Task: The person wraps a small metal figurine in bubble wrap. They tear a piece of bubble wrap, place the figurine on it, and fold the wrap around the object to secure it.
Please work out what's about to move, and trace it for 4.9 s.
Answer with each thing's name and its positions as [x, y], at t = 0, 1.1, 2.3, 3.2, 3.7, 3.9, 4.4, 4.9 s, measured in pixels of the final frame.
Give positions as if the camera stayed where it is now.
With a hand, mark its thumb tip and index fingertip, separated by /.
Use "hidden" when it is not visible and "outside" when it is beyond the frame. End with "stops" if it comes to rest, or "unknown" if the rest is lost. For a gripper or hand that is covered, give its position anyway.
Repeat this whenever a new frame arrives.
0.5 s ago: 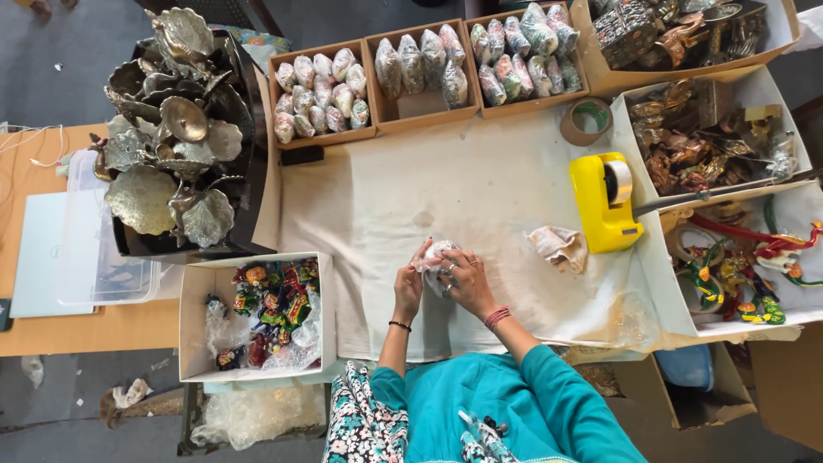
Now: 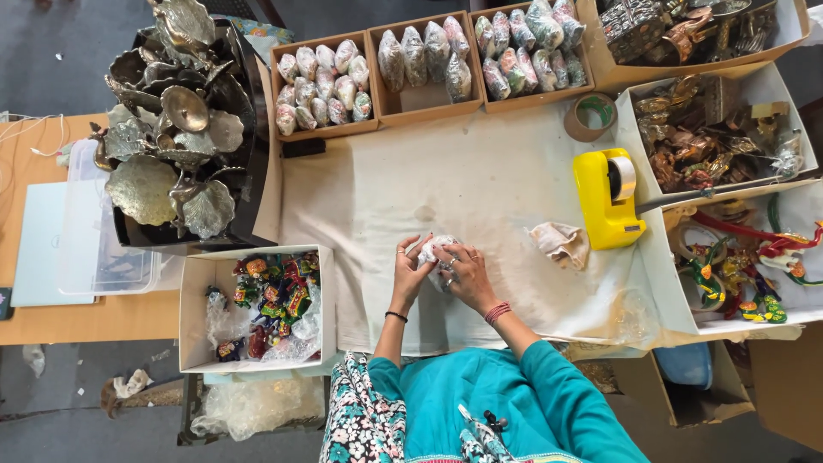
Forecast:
bubble-wrapped metal figurine: [438, 260] [441, 263] [442, 264] [443, 267] [442, 271] [444, 273] [446, 266] [449, 284]
left hand: [433, 259]/[418, 234] [437, 280]/[440, 266] [432, 267]/[426, 273] [438, 273]/[439, 282] [438, 282]/[422, 292] [440, 282]/[426, 287] [428, 285]/[422, 281] [440, 277]/[439, 261]
right hand: [444, 274]/[433, 250] [446, 275]/[438, 251] [452, 288]/[443, 267] [449, 276]/[439, 263] [446, 281]/[442, 273] [453, 302]/[442, 276] [453, 278]/[445, 256] [479, 268]/[461, 268]

